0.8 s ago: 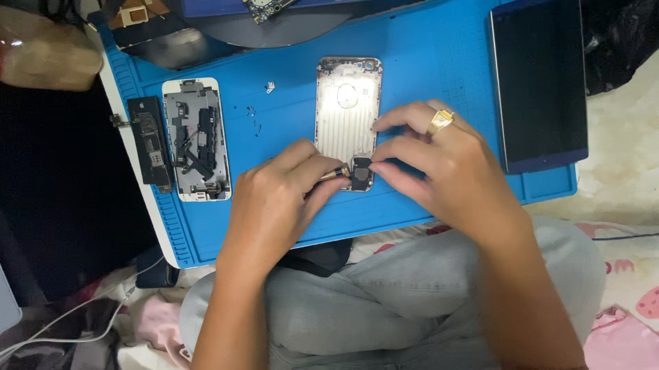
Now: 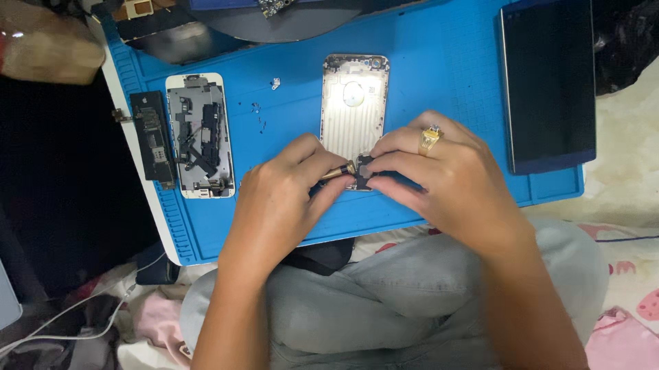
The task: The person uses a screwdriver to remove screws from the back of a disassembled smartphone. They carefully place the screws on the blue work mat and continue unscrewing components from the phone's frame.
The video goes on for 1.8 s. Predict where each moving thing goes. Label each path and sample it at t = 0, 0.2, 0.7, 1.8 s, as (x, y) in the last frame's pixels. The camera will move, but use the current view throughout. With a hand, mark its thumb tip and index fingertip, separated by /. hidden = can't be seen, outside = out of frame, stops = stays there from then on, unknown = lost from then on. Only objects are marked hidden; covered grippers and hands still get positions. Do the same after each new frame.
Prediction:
right hand: (365, 179)/(373, 168) (363, 178)/(371, 170) (361, 194)/(372, 172) (370, 191)/(374, 184)

